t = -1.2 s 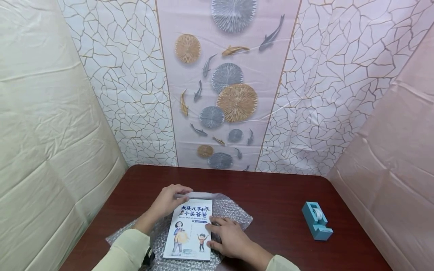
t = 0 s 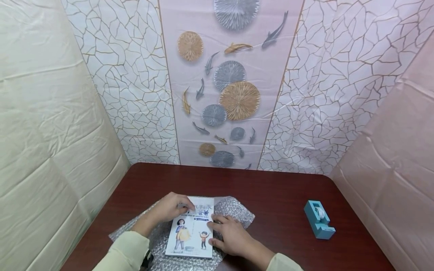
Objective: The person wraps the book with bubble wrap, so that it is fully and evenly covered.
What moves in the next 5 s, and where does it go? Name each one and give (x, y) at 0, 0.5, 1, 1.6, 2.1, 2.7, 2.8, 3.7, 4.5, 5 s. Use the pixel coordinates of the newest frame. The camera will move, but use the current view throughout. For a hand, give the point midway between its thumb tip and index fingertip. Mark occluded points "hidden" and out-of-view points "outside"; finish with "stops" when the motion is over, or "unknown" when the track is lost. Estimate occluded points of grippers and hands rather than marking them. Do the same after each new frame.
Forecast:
right hand: (212, 231) (212, 230) (212, 231) (212, 230) (212, 223) stops

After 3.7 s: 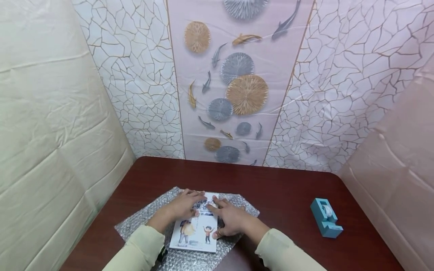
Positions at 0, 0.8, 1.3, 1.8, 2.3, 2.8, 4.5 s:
left hand: (207, 203) (207, 204) (206, 206) (203, 212) (198, 224) (179, 256) (166, 266)

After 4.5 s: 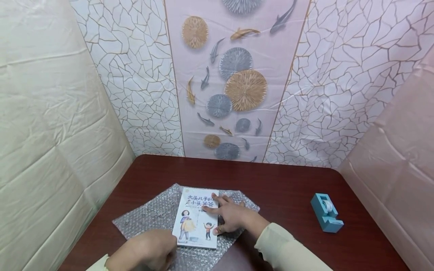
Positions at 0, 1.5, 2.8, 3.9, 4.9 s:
left hand: (167, 263) (194, 226) (197, 210) (201, 210) (182, 205)

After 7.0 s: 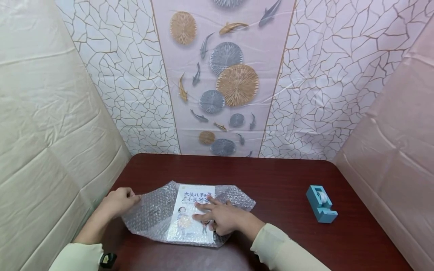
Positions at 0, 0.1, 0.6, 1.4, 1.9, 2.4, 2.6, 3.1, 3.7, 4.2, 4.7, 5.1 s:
clear bubble wrap sheet: (188, 212) (188, 212) (191, 213) (196, 212) (198, 212) (201, 213) stops
left hand: (142, 199) (145, 198) (154, 193) (167, 192) (173, 194) (183, 196) (185, 197) (192, 203) (199, 206) (202, 221) (201, 223) (203, 226)

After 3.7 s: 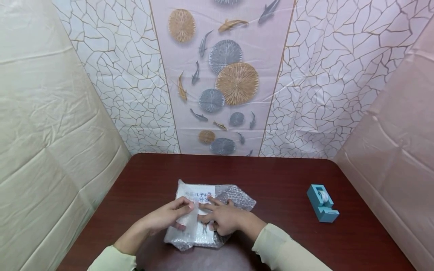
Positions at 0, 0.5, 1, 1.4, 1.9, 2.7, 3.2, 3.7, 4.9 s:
left hand: (199, 206) (202, 221) (201, 224) (203, 226) (204, 226) (203, 217) (207, 210) (210, 210) (220, 207)
right hand: (208, 224) (210, 218) (215, 223) (210, 214) (207, 217) (208, 218) (209, 217) (212, 214) (220, 211)

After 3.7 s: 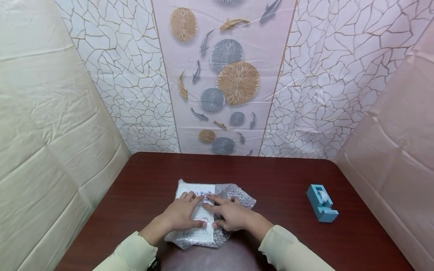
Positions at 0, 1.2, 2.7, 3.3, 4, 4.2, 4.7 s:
left hand: (210, 209) (220, 207) stops
right hand: (212, 213) (220, 211) (249, 198) (253, 195) (246, 185) (243, 183) (238, 184)

